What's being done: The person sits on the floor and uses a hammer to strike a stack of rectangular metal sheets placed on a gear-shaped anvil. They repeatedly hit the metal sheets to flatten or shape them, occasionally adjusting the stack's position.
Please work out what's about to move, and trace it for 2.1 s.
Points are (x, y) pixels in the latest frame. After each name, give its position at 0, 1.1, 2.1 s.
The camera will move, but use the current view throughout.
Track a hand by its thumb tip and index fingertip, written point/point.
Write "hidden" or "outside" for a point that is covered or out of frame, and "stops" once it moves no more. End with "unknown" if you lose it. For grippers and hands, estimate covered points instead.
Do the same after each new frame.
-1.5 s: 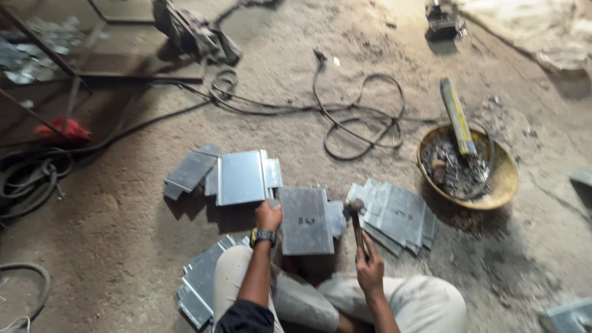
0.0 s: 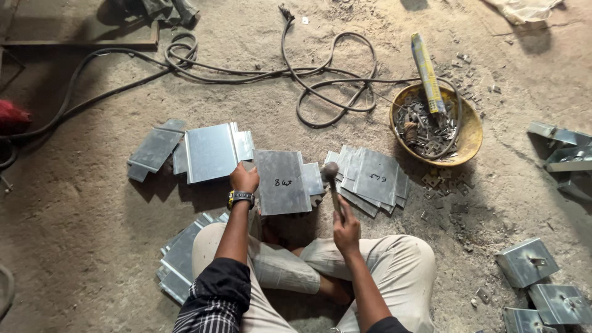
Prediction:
wooden-handled hammer: (335, 192) (340, 200) (344, 232)
marked metal sheet with side tabs: (282, 182) (282, 174) (297, 180)
left hand: (255, 167)/(246, 165) (255, 160)/(244, 158) (269, 174)/(259, 174)
right hand: (337, 211)/(338, 195) (338, 217)/(342, 202) (340, 219)/(340, 224)

